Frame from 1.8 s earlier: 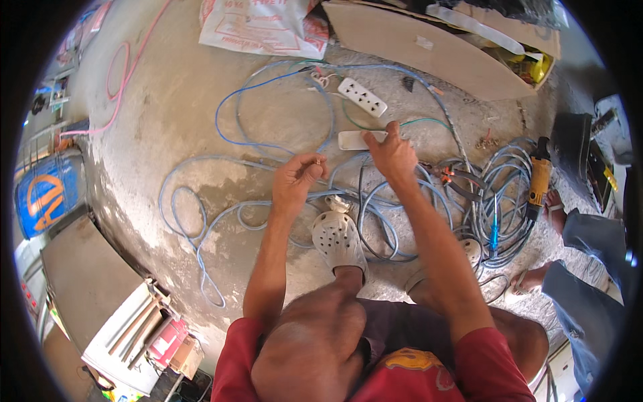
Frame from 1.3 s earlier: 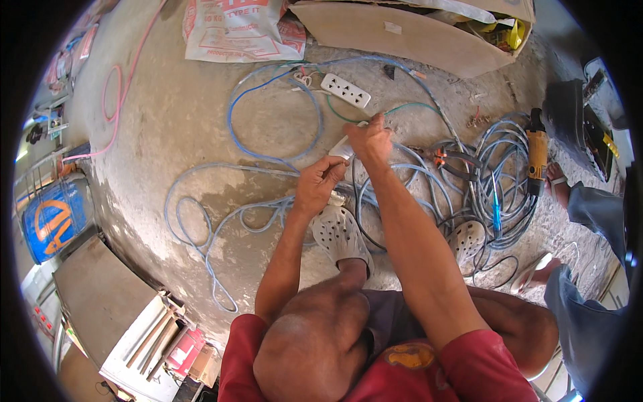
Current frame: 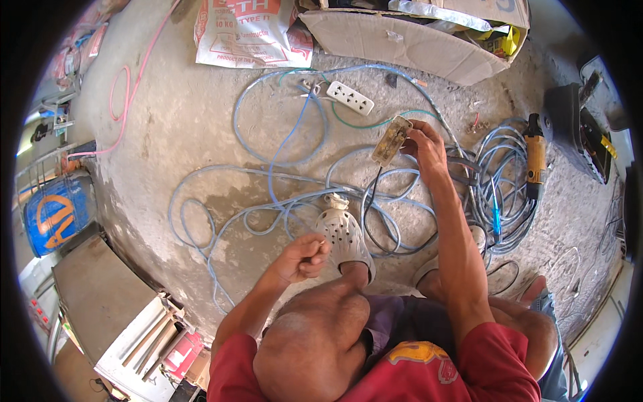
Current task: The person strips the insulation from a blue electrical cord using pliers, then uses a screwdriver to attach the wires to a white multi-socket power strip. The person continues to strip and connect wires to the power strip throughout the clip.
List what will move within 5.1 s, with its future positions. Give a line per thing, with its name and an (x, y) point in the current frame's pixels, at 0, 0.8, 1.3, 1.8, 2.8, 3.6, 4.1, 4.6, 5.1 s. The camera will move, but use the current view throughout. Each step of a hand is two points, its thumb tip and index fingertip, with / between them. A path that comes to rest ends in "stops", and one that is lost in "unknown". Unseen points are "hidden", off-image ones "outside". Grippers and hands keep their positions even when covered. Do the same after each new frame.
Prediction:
open white power strip half with brass contacts: (392, 141) (376, 122) (367, 117) (367, 117) (378, 112) hidden hidden (380, 136) (321, 114)
short blue electrical cord: (272, 166) (234, 73) (289, 32) (294, 31) (292, 21) (319, 143) (340, 124) (384, 82) (411, 113)
left hand: (313, 241)/(323, 253) (342, 150)/(340, 135) (338, 143)/(338, 131) (347, 139)/(343, 131) (342, 144)/(337, 130) (257, 81)/(270, 81) (321, 96)/(338, 101) (384, 145)/(373, 123) (310, 118)/(315, 100)
right hand: (410, 130)/(404, 124) (407, 111)/(400, 104) (398, 109)/(396, 101) (395, 111)/(394, 98) (405, 110)/(401, 92) (317, 158)/(325, 169) (343, 134)/(348, 120) (382, 100)/(373, 106) (427, 83)/(411, 77)

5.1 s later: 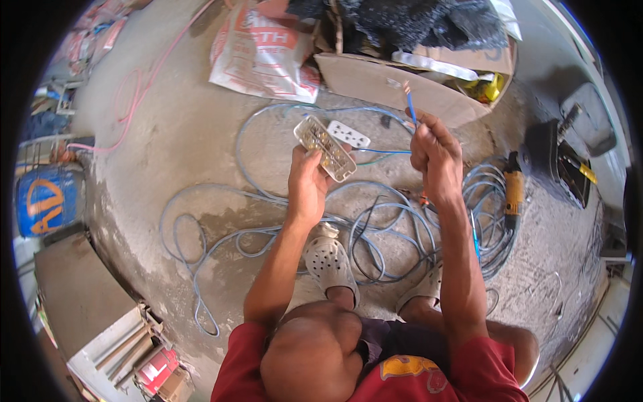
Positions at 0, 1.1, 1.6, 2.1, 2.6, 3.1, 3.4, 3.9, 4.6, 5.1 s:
open white power strip half with brass contacts: (325, 148) (333, 119) (352, 123) (298, 135) (298, 133) hidden hidden hidden (595, 90) (607, 104)
short blue electrical cord: (402, 152) (372, 153) (382, 176) (339, 168) (351, 163) hidden hidden hidden (566, 210) (608, 167)
left hand: (316, 150)/(320, 135) (351, 142)/(324, 103) (376, 151)/(343, 109) (325, 152)/(307, 129) (320, 156)/(317, 130) (295, 146)/(287, 135) (308, 138)/(300, 126) (458, 70)/(470, 42) unknown
right hand: (417, 127)/(405, 121) (382, 154)/(376, 173) (388, 169)/(383, 190) (341, 175)/(343, 166) (365, 162)/(357, 177) (323, 174)/(326, 167) (316, 150)/(318, 145) (445, 98)/(449, 86) (598, 166)/(603, 158) (603, 177)/(611, 174)

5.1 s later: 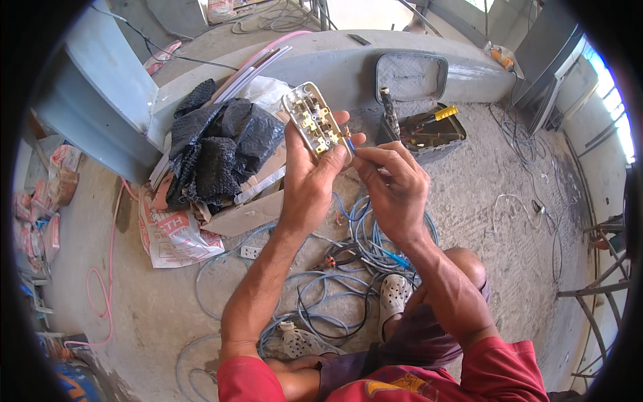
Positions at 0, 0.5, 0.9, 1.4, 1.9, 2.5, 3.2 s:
open white power strip half with brass contacts: (315, 122) (315, 123) (310, 130) (298, 151) (285, 178) (265, 201) (290, 136)
short blue electrical cord: (354, 153) (372, 184) (328, 224) (320, 242) (313, 255) (306, 247) hidden
blue-handled screwdriver: (395, 258) (395, 258) (395, 258) (395, 258) (395, 258) (394, 255) (378, 185)
left hand: (341, 147)/(320, 110) (337, 148)/(322, 111) (331, 154)/(318, 118) (313, 167)/(308, 142) (291, 190)/(291, 170) (283, 220)/(263, 186) (307, 158)/(271, 113)
right hand: (356, 163)/(360, 152) (353, 167)/(356, 156) (346, 184)/(340, 168) (334, 203)/(325, 188) (403, 229)/(398, 219) (409, 262)/(407, 250) (432, 224)/(437, 197)

